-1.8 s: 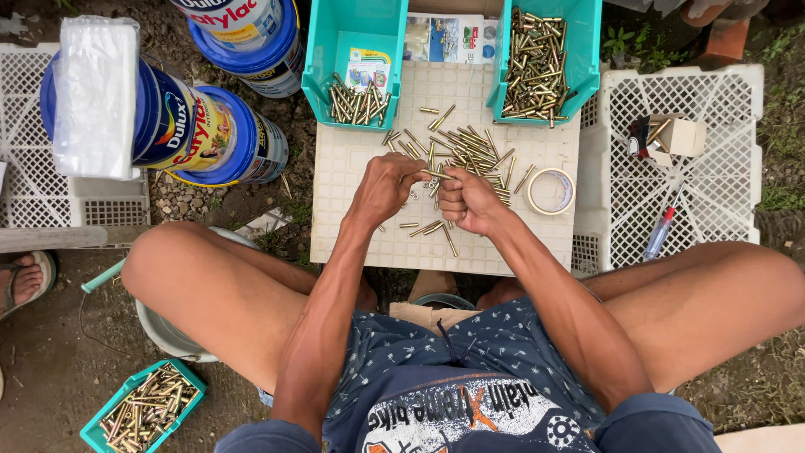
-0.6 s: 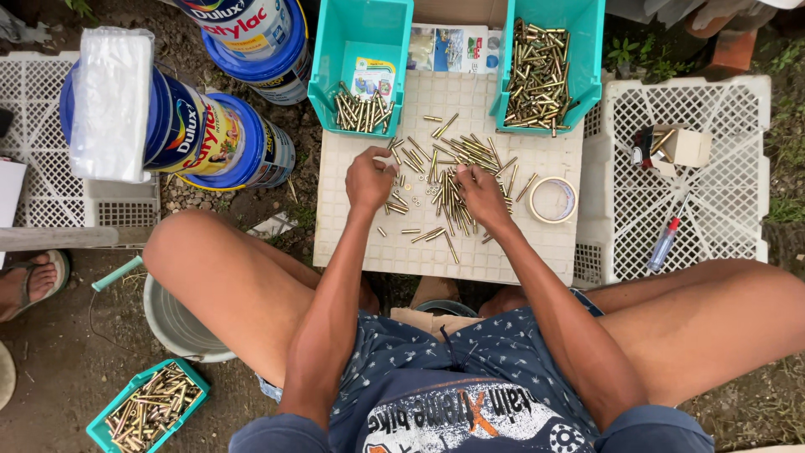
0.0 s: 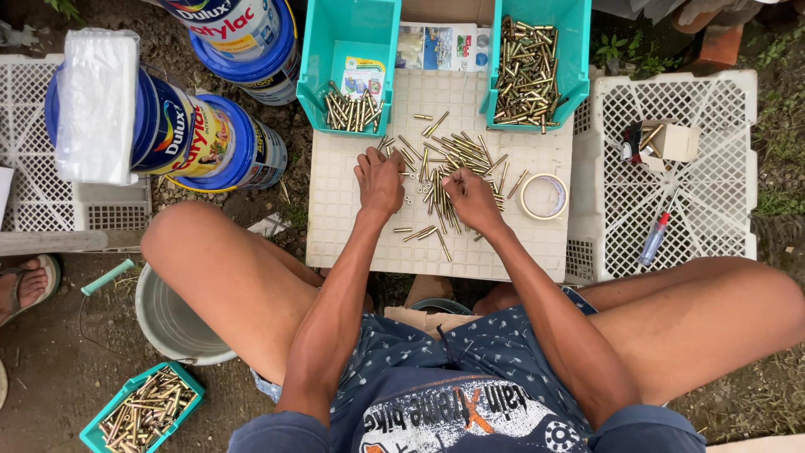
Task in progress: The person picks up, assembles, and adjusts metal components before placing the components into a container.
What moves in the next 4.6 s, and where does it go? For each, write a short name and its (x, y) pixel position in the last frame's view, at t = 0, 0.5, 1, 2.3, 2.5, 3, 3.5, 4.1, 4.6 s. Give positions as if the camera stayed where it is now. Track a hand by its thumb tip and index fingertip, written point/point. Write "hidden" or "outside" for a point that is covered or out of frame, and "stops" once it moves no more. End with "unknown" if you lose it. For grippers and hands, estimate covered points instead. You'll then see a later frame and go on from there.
brass-colored anchor bolt: (449, 179) (426, 176) (448, 175) (424, 164) (422, 162) (426, 174) (386, 156) (386, 165) (386, 163)
left hand: (399, 180)/(398, 173) (423, 182)/(424, 170) (397, 187)/(408, 166) (399, 154)/(397, 151) (403, 153)/(400, 151) (426, 171)/(431, 166) (386, 159)/(383, 155) (381, 164)/(390, 160) (382, 162)/(388, 160)
right hand: (446, 181)/(448, 186) (439, 176)/(437, 171) (456, 173)/(442, 171) (447, 168)/(442, 163) (438, 169)/(438, 161) (430, 168)/(431, 166) (433, 178)/(432, 175) (428, 189)/(428, 185) (418, 196)/(419, 189)

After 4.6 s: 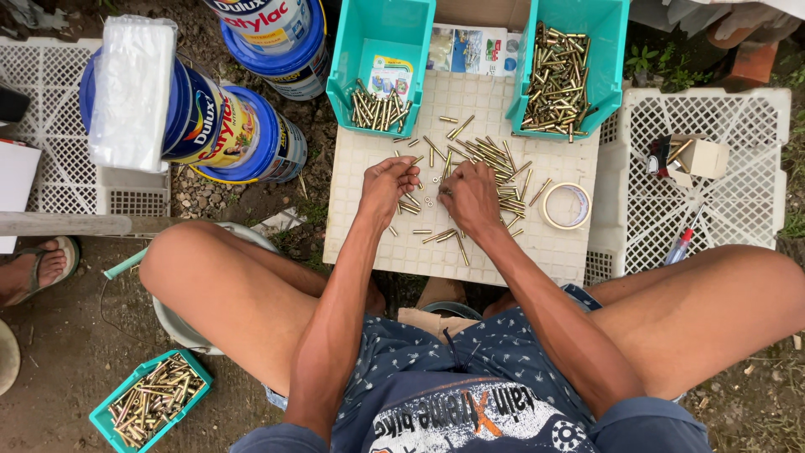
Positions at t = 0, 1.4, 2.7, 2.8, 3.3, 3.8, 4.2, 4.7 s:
brass-colored anchor bolt: (413, 164) (411, 166) (415, 178) (413, 174) (401, 169) (398, 189) (392, 190) (425, 176)
left hand: (408, 162)/(414, 161) (408, 165)/(412, 165) (420, 184)/(416, 181) (416, 176)/(414, 177) (398, 174)/(401, 172) (395, 194)/(398, 193) (393, 194)/(396, 192) (423, 179)/(431, 178)
right hand: (441, 199)/(443, 192) (447, 190)/(446, 186) (448, 179)/(443, 170) (450, 178)/(442, 169) (450, 180)/(439, 182) (420, 185)/(427, 179) (419, 184)/(425, 181) (443, 171)/(444, 164)

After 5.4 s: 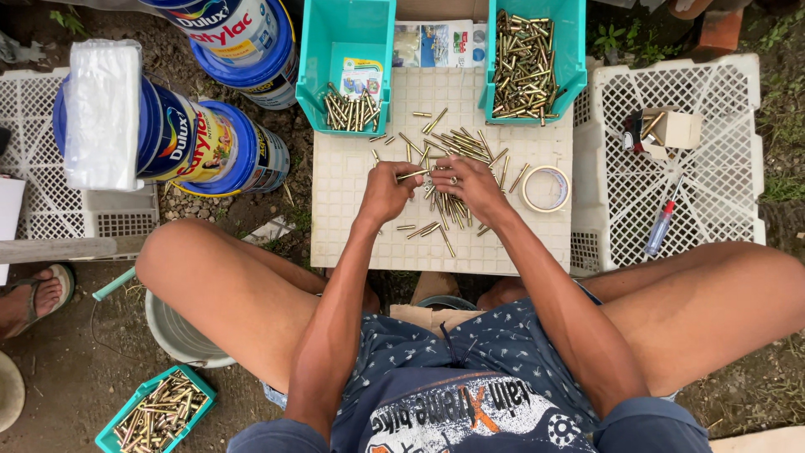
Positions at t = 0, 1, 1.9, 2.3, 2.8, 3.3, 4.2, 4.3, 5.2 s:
left hand: (420, 180)/(423, 174) (425, 181)/(427, 176) (427, 186)/(428, 180) (423, 182)/(427, 178) (425, 174)/(425, 177) (420, 177)/(419, 180) (419, 172)/(417, 183) (421, 175)/(417, 176) (409, 155)/(425, 160)
right hand: (452, 155)/(438, 161) (440, 174)/(432, 164) (437, 184)/(424, 168) (437, 181)/(422, 166) (437, 177)/(427, 165) (436, 185)/(421, 175) (432, 182)/(419, 173) (432, 181)/(420, 171) (442, 166)/(440, 161)

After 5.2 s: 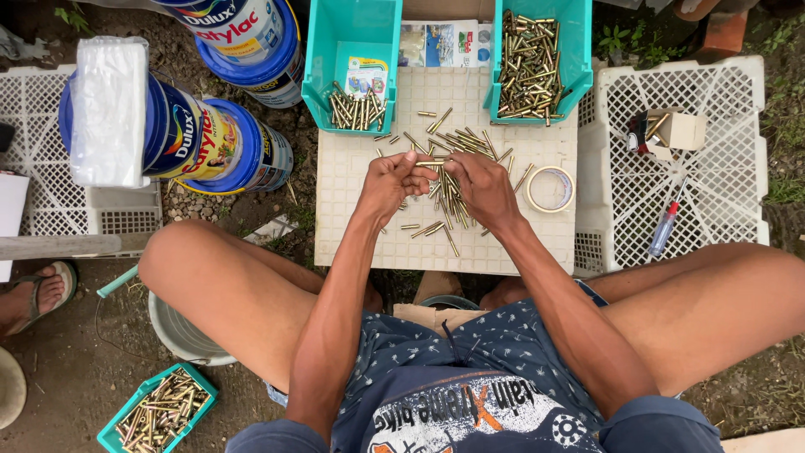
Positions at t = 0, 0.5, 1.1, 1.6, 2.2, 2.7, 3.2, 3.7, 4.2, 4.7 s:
right hand: (448, 165)/(445, 160) (439, 177)/(448, 179) (449, 163)/(444, 202) (448, 163)/(448, 195) (438, 176)/(448, 172) (438, 183)/(446, 185) (457, 161)/(445, 203) (460, 155)/(440, 186) (435, 179)/(450, 178) (437, 181)/(450, 183)

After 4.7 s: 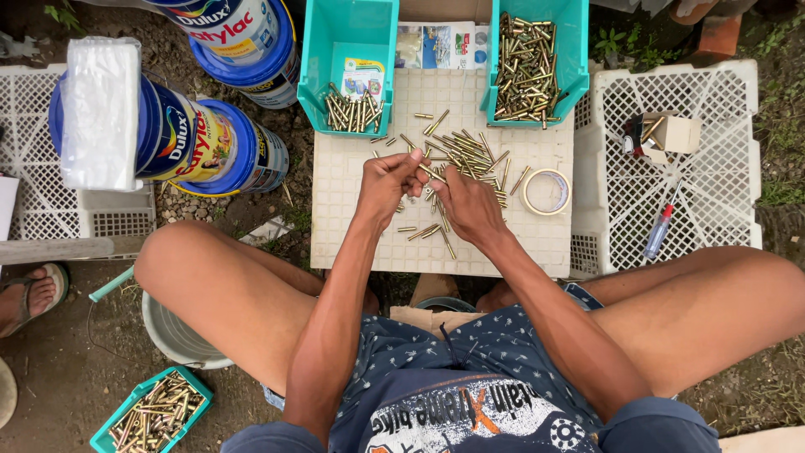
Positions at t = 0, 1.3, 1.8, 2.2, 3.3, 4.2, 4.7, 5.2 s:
brass-colored anchor bolt: (431, 174) (367, 158) (326, 152) hidden hidden hidden hidden hidden
brass-colored anchor bolt: hidden hidden hidden hidden (434, 186) (408, 200) (411, 180) (405, 165)
left hand: (422, 153)/(429, 159) (364, 155)/(365, 150) (340, 152)/(340, 144) (383, 202)/(386, 193) (384, 206)/(389, 198) (395, 208)/(399, 202) (421, 184)/(419, 179) (397, 163)/(393, 154)
right hand: (434, 183)/(447, 185) (438, 169)/(423, 191) (430, 179)/(423, 193) (429, 181)/(423, 193) (434, 180)/(432, 189) (420, 201)/(420, 189) (424, 179)/(426, 171) (434, 178)/(436, 172)

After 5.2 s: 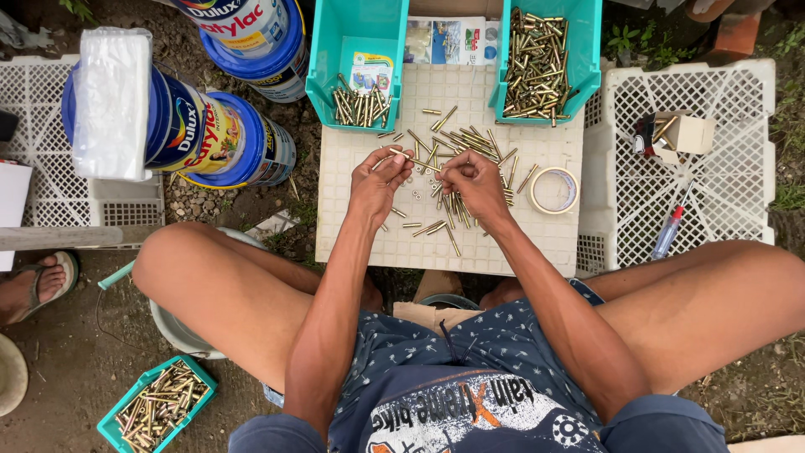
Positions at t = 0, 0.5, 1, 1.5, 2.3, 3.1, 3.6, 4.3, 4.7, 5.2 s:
brass-colored anchor bolt: (413, 160) (421, 167) (407, 161) (398, 162) (387, 155) (381, 162) (380, 164) (383, 165) (386, 168) (401, 174)
left hand: (404, 158)/(401, 148) (418, 165)/(413, 157) (408, 166)/(407, 153) (394, 148)/(400, 150) (385, 148)/(394, 142) (381, 153)/(388, 149) (380, 153)/(387, 149) (383, 154)/(389, 150) (389, 157)/(393, 154) (411, 170)/(410, 167)
right hand: (442, 173)/(444, 167) (433, 185)/(438, 170) (442, 173)/(445, 172) (445, 202)/(442, 200) (443, 183)/(439, 180) (431, 169)/(430, 167) (429, 176)/(431, 174) (432, 187)/(436, 182) (424, 181)/(425, 170) (409, 172)/(410, 161)

